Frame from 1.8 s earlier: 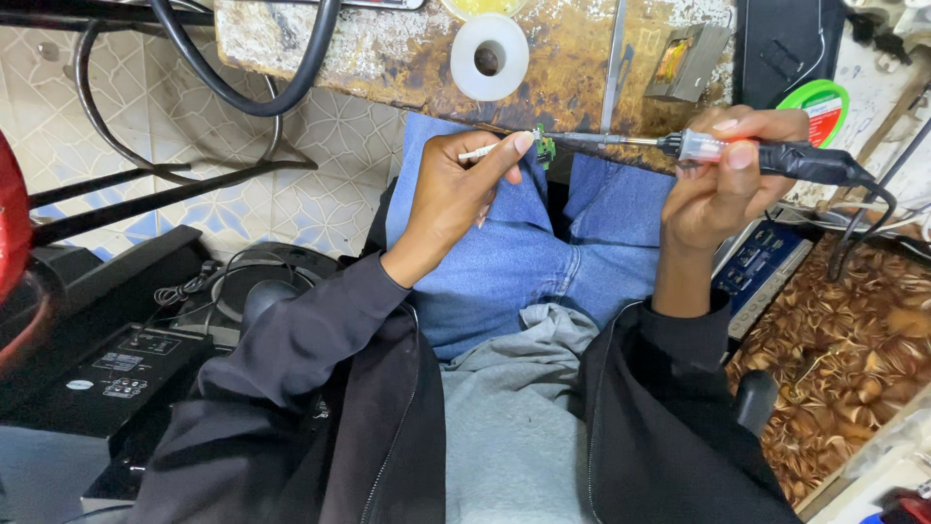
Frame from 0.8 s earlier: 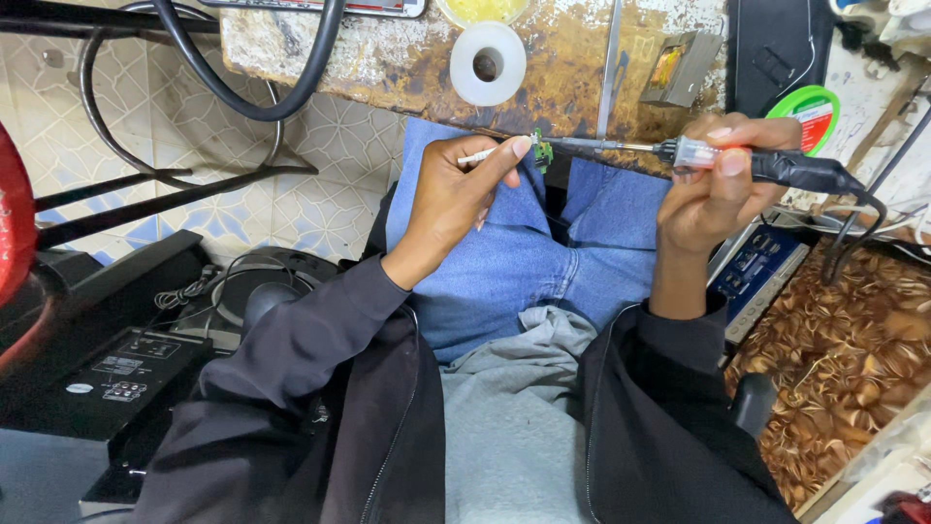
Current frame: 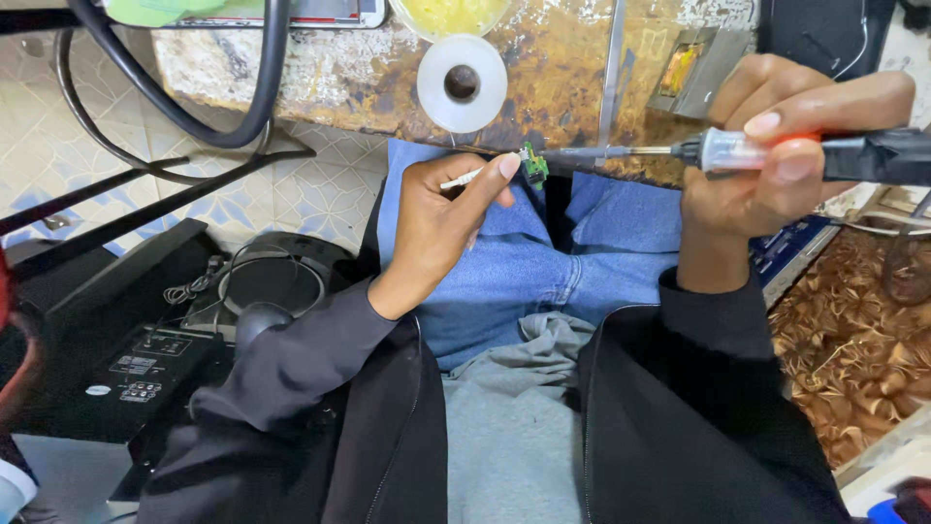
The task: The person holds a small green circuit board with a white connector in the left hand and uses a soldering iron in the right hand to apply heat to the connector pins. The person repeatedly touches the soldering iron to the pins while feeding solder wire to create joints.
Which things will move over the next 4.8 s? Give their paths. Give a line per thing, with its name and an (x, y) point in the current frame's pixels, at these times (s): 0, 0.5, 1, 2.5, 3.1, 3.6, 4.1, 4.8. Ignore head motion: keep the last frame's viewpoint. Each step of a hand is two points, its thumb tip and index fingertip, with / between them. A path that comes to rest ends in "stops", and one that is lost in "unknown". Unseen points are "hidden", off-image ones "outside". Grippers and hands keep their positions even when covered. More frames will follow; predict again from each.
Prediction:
soldering iron: (727, 150) (706, 139) (691, 149) stops
right hand: (805, 147)/(779, 121) (768, 122)/(756, 110) (755, 135)/(728, 128) (749, 141)/(716, 149) (750, 145)/(717, 157) (750, 141)/(713, 156) (750, 137)/(726, 159) (750, 142)/(715, 157)

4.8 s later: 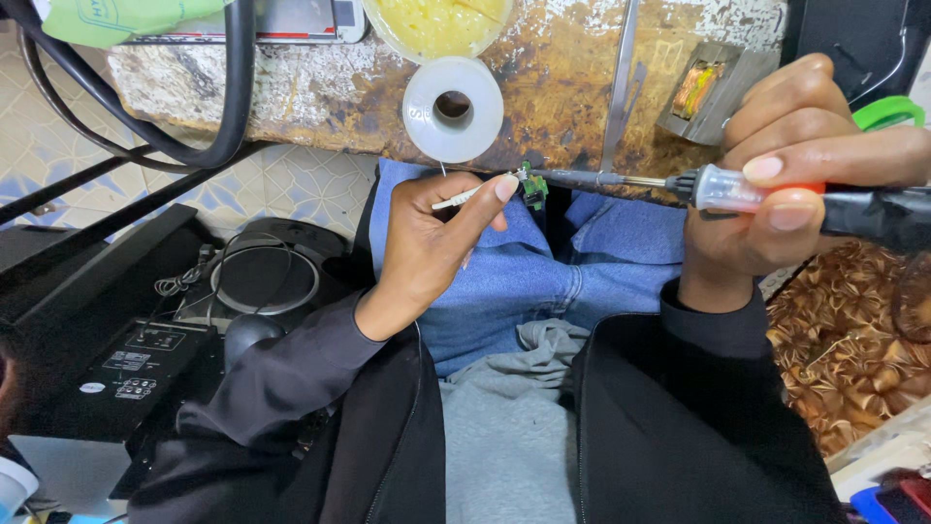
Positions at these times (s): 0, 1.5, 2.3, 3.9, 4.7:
soldering iron: (722, 189) (724, 189) (724, 189) (725, 192) (732, 213)
right hand: (799, 192)/(751, 185) (800, 188)/(770, 166) (797, 195)/(757, 176) (798, 199)/(764, 172) (812, 227)/(742, 212)

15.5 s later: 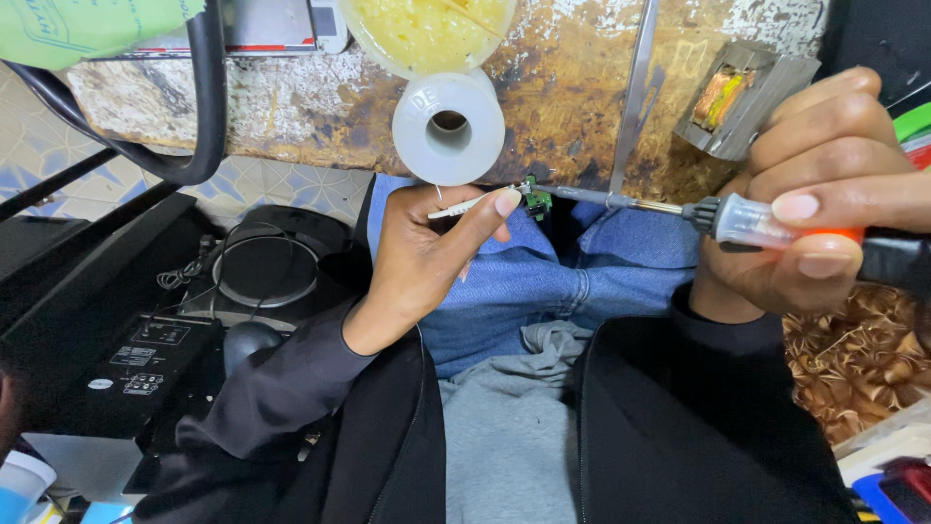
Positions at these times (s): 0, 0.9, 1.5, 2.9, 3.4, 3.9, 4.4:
right hand: (832, 249)/(761, 217) (837, 247)/(769, 215) (840, 253)/(770, 218) (836, 261)/(769, 218) (843, 253)/(795, 220) (836, 265)/(774, 224) (836, 265)/(765, 226)

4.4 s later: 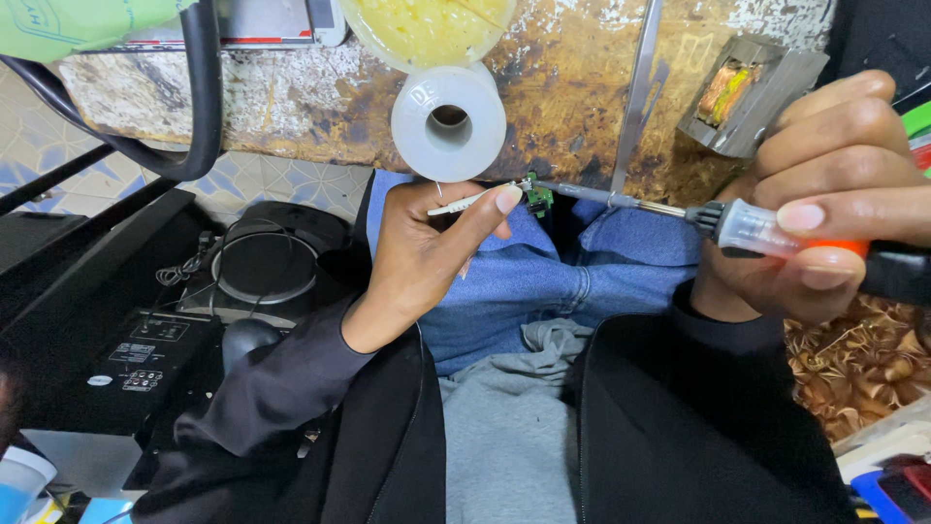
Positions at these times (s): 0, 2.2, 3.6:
soldering iron: (749, 229) (734, 267) (733, 260)
left hand: (510, 193)/(505, 241) (489, 212)/(517, 236) (490, 206)/(516, 235)
right hand: (838, 265)/(767, 225) (766, 312)/(734, 256) (768, 297)/(730, 253)

